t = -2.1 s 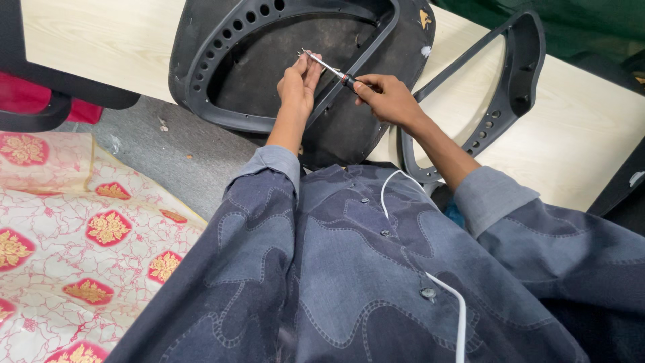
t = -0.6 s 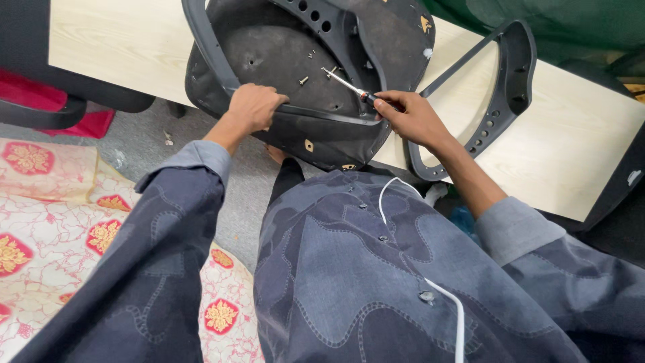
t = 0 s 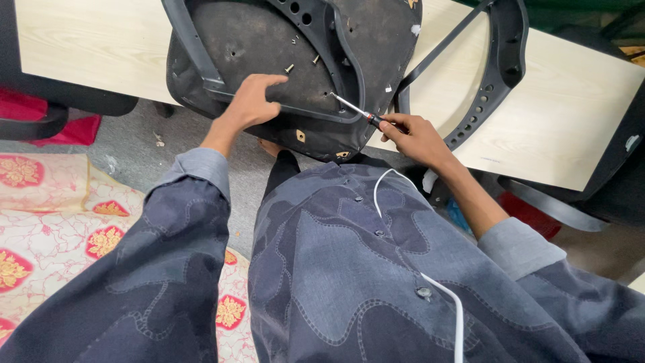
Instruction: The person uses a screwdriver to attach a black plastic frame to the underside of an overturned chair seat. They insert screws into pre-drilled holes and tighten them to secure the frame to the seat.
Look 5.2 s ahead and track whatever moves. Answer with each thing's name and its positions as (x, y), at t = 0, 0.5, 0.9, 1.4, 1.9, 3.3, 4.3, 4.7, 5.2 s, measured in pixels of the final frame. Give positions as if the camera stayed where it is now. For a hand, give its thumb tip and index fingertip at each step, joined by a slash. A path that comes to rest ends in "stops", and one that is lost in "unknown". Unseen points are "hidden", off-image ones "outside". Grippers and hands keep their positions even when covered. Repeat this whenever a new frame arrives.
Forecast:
left hand: (273, 102)/(282, 77) (318, 90)/(324, 94) (313, 82)/(320, 83) (315, 84)/(320, 84) (317, 86)/(321, 87) (327, 99)/(330, 95) (325, 92)/(321, 92) (332, 100)/(325, 95) (331, 103)/(324, 93)
right hand: (382, 124)/(380, 122) (383, 130)/(382, 128) (376, 125)/(375, 125) (373, 125)/(372, 127) (372, 123)/(372, 128) stops

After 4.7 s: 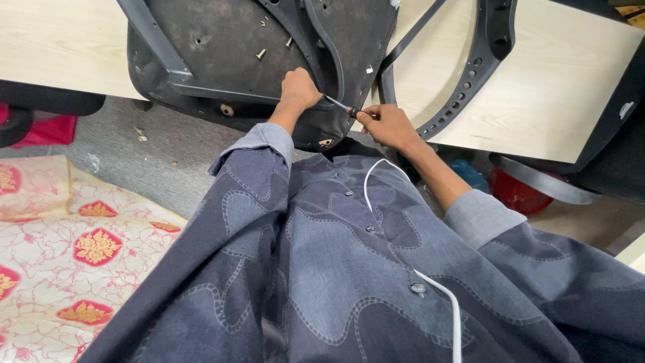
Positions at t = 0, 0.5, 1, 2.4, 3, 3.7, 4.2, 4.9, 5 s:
black plastic armrest frame: (291, 15) (291, 17) (297, 21) (300, 23) stops
right hand: (359, 114)/(360, 119) (356, 115)/(361, 109) (361, 99)/(358, 114) (359, 113)/(361, 111) (360, 112)/(363, 111) (358, 113)/(361, 108) stops

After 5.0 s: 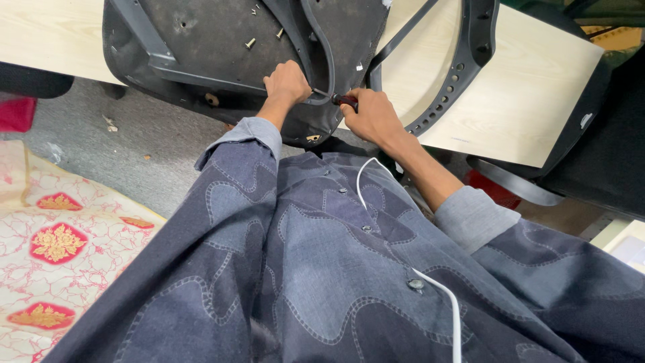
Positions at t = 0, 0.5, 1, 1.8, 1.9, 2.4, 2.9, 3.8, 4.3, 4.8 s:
black plastic armrest frame: (288, 12) (288, 12) (289, 12) (287, 9) (288, 8) (283, 10) (280, 13) (274, 14) (278, 11) (281, 14)
left hand: (300, 85)/(298, 81) (300, 84)/(297, 80) (296, 77)/(294, 76) (305, 87)/(297, 75) (301, 87)/(297, 77) (299, 85)/(298, 84) (295, 84)/(299, 83) (286, 84)/(284, 81) (292, 88)/(293, 86) (294, 89)/(291, 84)
right hand: (345, 106)/(347, 99) (348, 112)/(343, 96) (349, 116)/(342, 97) (348, 114)/(342, 94) (350, 114)/(346, 92) (353, 113)/(351, 91) (353, 114)/(351, 90) (354, 114)/(352, 90) (349, 123)/(343, 100) (348, 124)/(344, 102)

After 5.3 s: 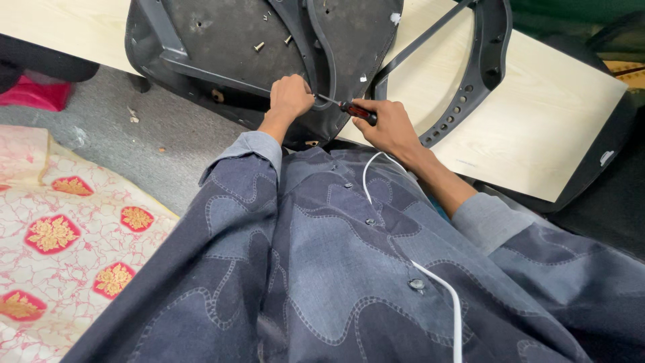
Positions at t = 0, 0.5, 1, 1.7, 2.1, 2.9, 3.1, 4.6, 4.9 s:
screwdriver with red and black handle: (348, 108) (344, 111) (339, 108) (336, 97) (352, 99) (348, 109) (343, 109) (364, 94) (361, 95)
black plastic armrest frame: (293, 17) (295, 16) (295, 12) (294, 9) (309, 15) (305, 17) (306, 17) (313, 9) (316, 10)
left hand: (306, 98)/(308, 94) (317, 115)/(310, 98) (317, 114)/(310, 98) (315, 112)/(305, 98) (304, 109)/(308, 98) (297, 114)/(304, 103) (296, 116)/(303, 104) (320, 81)/(318, 86) (325, 78)/(329, 80)
right hand: (355, 120)/(355, 100) (352, 123)/(350, 102) (342, 117)/(342, 106) (337, 107)/(338, 91) (339, 96)/(356, 103) (344, 122)/(353, 101) (344, 115)/(348, 106) (361, 109)/(369, 90) (362, 99)/(370, 97)

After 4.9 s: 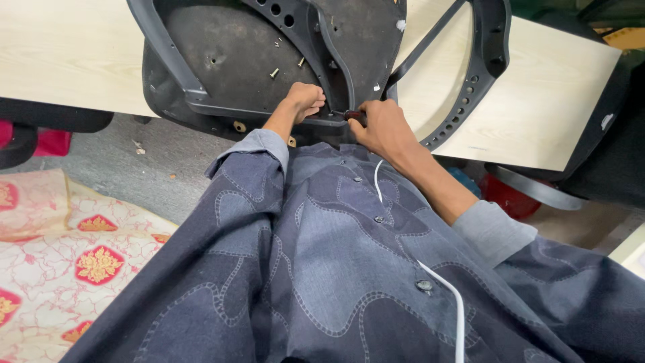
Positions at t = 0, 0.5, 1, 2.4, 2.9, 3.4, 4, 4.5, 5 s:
black plastic armrest frame: (300, 29) (298, 27) (287, 24) stops
left hand: (319, 94)/(323, 94) (330, 117)/(322, 109) (320, 100)/(301, 108) (321, 105)/(319, 105) (327, 102)/(314, 109) (330, 105)/(317, 113) (332, 103)/(320, 112) (318, 106)/(321, 109) (321, 106)/(321, 111)
right hand: (353, 120)/(361, 116) (344, 107)/(355, 130) (349, 125)/(352, 107) (341, 125)/(347, 109) (346, 122)/(350, 109) (348, 119)/(353, 105) (351, 121)/(355, 108) stops

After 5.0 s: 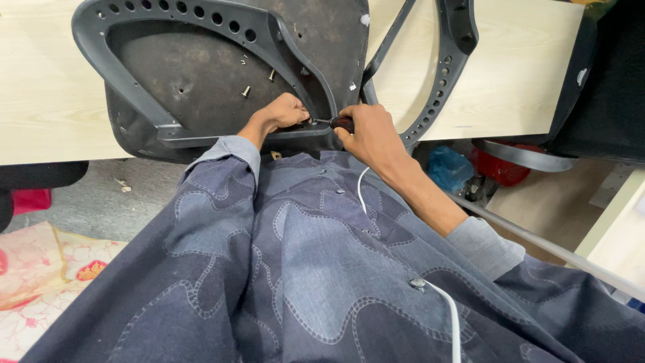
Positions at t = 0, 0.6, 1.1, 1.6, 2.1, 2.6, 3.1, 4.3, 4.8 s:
right hand: (339, 131)/(342, 117) (337, 130)/(341, 116) (335, 120)/(346, 128) (334, 122)/(342, 117) (344, 129)/(335, 112) (331, 125)/(342, 111) (341, 116)/(343, 130) (347, 137)/(348, 127) (337, 122)/(350, 117)

